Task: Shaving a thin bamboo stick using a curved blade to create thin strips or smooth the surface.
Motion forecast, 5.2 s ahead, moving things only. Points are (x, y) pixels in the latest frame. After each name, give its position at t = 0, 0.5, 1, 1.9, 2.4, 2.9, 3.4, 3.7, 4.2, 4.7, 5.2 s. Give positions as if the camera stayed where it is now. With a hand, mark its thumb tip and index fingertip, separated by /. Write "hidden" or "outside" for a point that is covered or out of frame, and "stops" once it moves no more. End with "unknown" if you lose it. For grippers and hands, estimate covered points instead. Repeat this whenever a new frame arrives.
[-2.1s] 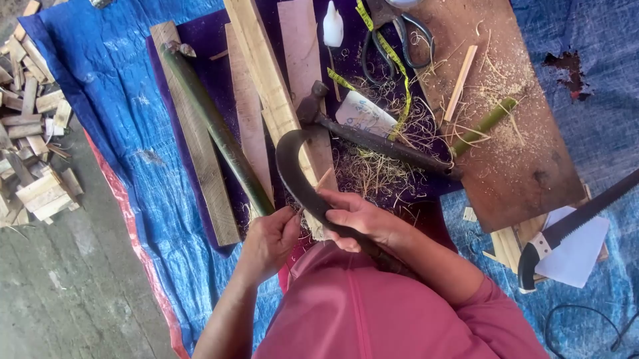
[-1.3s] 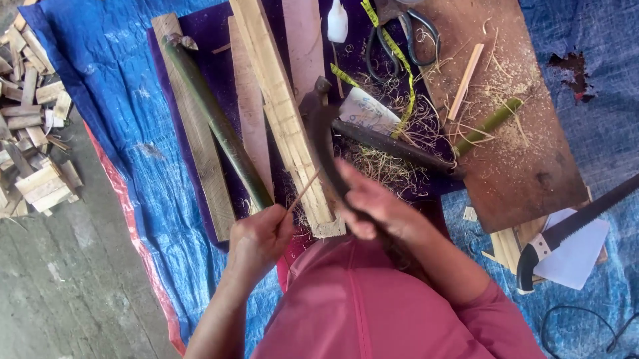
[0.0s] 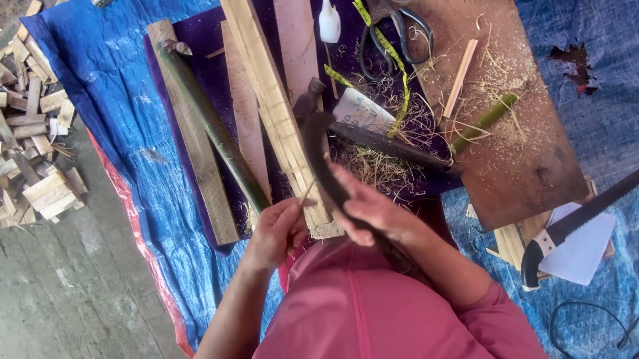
dark curved billhook knife: (337, 194) (355, 176) (346, 185) (407, 169) (387, 174) (349, 205) (356, 199) (351, 213) (400, 181) (398, 175) (396, 177)
thin bamboo stick: (307, 192) (320, 203) (314, 203) (303, 218) (318, 214) (318, 208) (320, 208) (322, 204) (328, 210) stops
left hand: (293, 205)/(313, 211) (297, 224)/(317, 209) (291, 227)/(308, 206) (278, 244)/(297, 226) (292, 237)/(313, 217) (302, 224)/(322, 202) (301, 226)/(323, 208) (305, 218)/(326, 203) (301, 231)/(322, 214) (304, 236)/(319, 220) (300, 237)/(315, 221)
right hand: (342, 201)/(321, 163) (361, 185)/(344, 154) (356, 196)/(343, 157) (406, 174)/(397, 131) (390, 183)/(380, 146) (354, 214)/(340, 172) (366, 208)/(349, 171) (357, 225)/(335, 178) (403, 193)/(391, 153) (399, 186)/(388, 149) (399, 187)/(390, 149)

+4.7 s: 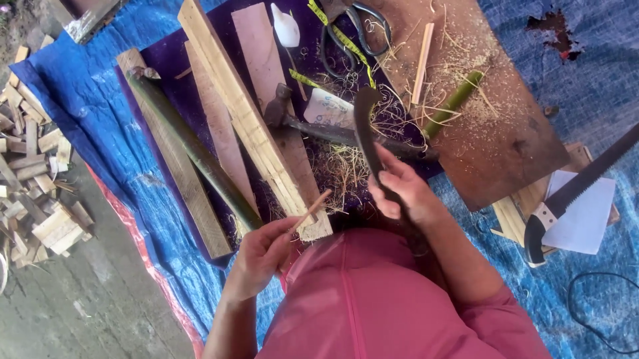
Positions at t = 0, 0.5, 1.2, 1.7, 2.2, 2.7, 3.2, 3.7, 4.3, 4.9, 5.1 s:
dark curved billhook knife: (375, 167) (375, 168) (336, 200) (327, 215) (330, 209) (331, 205) (329, 203) (344, 199) (331, 202) (355, 186) (327, 216)
thin bamboo stick: (309, 212) (310, 213) (307, 209) (327, 196) (330, 192) (315, 207) (315, 206) (325, 199) (331, 180) (315, 183) (330, 186)
left hand: (290, 238)/(304, 221) (288, 239)/(301, 222) (287, 232)/(301, 215) (308, 210)/(318, 229) (311, 214)/(313, 232) (308, 214)/(309, 232) (309, 213)/(321, 214) (315, 209)/(322, 227) (309, 201)/(313, 206) (292, 208)/(293, 210) (314, 205)/(320, 217)
right hand: (377, 177)/(363, 142) (378, 178)/(365, 141) (344, 212)/(331, 169) (337, 229)/(319, 185) (339, 220)/(314, 196) (342, 216)/(317, 196) (345, 213)/(322, 192) (352, 212)/(332, 172) (344, 212)/(318, 183) (381, 189)/(355, 159) (338, 223)/(311, 194)

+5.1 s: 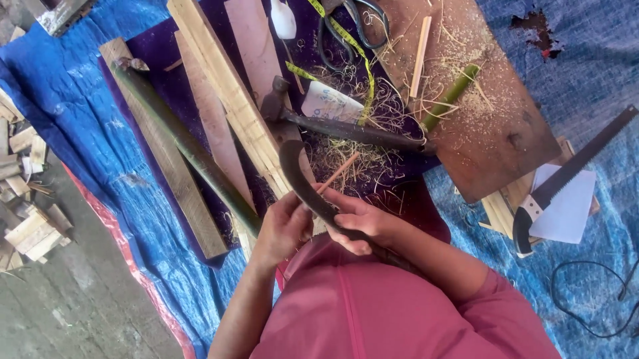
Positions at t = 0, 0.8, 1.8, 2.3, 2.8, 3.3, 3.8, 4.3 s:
dark curved billhook knife: (326, 211) (335, 208) (412, 158) (376, 180) (337, 196) (319, 213) (348, 190) (328, 216)
thin bamboo stick: (329, 182) (330, 192) (301, 205) (318, 199) (314, 194) (323, 184) (313, 198) (330, 179)
left hand: (312, 201)/(318, 213) (308, 216)/(298, 239) (274, 229)/(265, 252) (288, 225)/(278, 248) (302, 214)/(299, 245) (304, 213)/(296, 237) (300, 222)/(290, 242) (299, 196)/(310, 220)
right hand: (338, 218)/(309, 190) (345, 218)/(320, 197) (417, 164)/(395, 123) (381, 185)/(355, 149) (344, 209)/(328, 167) (329, 227)/(305, 192) (348, 201)/(331, 156) (339, 231)/(316, 183)

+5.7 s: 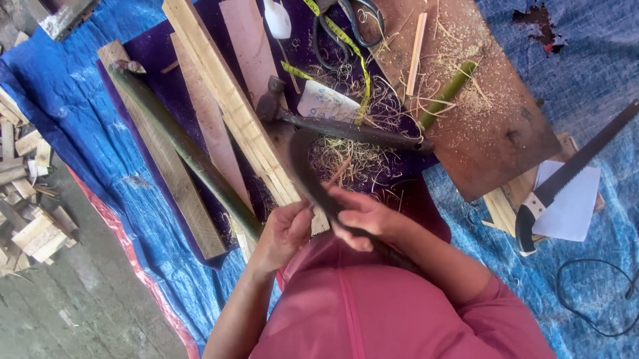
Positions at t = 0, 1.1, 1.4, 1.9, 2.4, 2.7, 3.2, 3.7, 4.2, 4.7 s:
dark curved billhook knife: (329, 205) (323, 215) (328, 209) (363, 165) (331, 206) (335, 201) (332, 201) (355, 190) (366, 176) (353, 183)
thin bamboo stick: (330, 182) (332, 181) (331, 180) (324, 196) (329, 183) (318, 200) (307, 202) (308, 199) (311, 205) (316, 209)
left hand: (311, 208)/(307, 235) (315, 202)/(319, 219) (308, 211)/(314, 214) (298, 219)/(314, 218) (307, 209)/(322, 224) (303, 215)/(314, 233) (290, 221)/(305, 233) (290, 222)/(304, 227) (297, 230)/(302, 241) (300, 230)/(312, 236)
right hand: (341, 216)/(317, 192) (332, 229)/(311, 188) (336, 221)/(315, 181) (371, 174)/(358, 138) (338, 219)/(322, 172) (340, 212)/(319, 186) (341, 215)/(333, 158) (354, 204)/(348, 149) (365, 187)/(357, 143) (357, 198)/(346, 152)

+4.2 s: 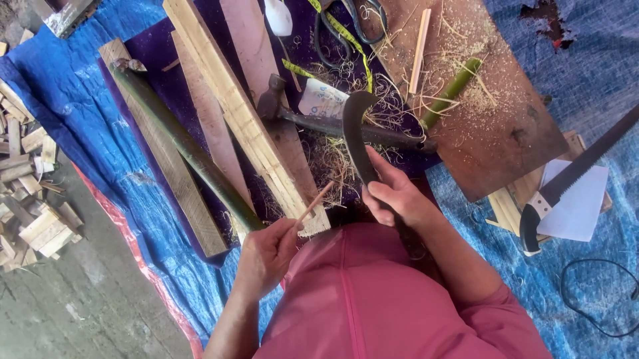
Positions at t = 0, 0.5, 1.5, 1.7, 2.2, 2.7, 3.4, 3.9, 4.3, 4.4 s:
dark curved billhook knife: (368, 177) (355, 183) (368, 211) (358, 198) (363, 179) (377, 202) (383, 211) (323, 159) (311, 209) (324, 192)
thin bamboo stick: (313, 205) (318, 209) (301, 234) (300, 217) (324, 178) (274, 198) (266, 203) (292, 170) (318, 170) (315, 180)
left hand: (298, 230)/(303, 241) (302, 230)/(314, 236) (331, 207)/(332, 199) (333, 188)/(337, 181) (298, 206)/(306, 195) (259, 227)/(280, 228) (262, 243)/(274, 234) (281, 206)/(294, 212) (299, 203)/(302, 213) (300, 205)/(298, 219)
right hand: (368, 188)/(360, 143) (359, 198)/(348, 153) (384, 225)/(342, 185) (373, 215)/(341, 171) (375, 191)/(350, 152) (383, 200)/(361, 164) (383, 222)/(367, 212) (337, 165)/(304, 141) (321, 212)/(294, 187) (338, 195)/(311, 173)

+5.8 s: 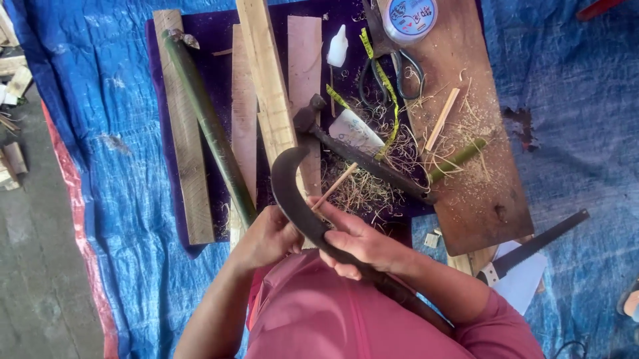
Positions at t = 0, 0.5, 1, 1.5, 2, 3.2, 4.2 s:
dark curved billhook knife: (316, 230) (328, 219) (316, 223) (327, 212) (362, 181) (360, 182) (338, 200)
thin bamboo stick: (332, 189) (336, 196) (327, 191) (304, 200) (311, 202) (295, 195) (303, 216)
left hand: (312, 216)/(304, 239) (310, 213)/(297, 238) (302, 212)/(291, 233) (293, 211)/(289, 241) (285, 222)/(282, 252) (271, 224)/(276, 251) (283, 235)/(301, 214)
right hand: (328, 233)/(304, 199) (340, 229)/(314, 208) (323, 230)/(297, 197) (336, 217)/(328, 168) (372, 187)/(353, 156) (368, 188)/(349, 155) (348, 210)/(321, 189)

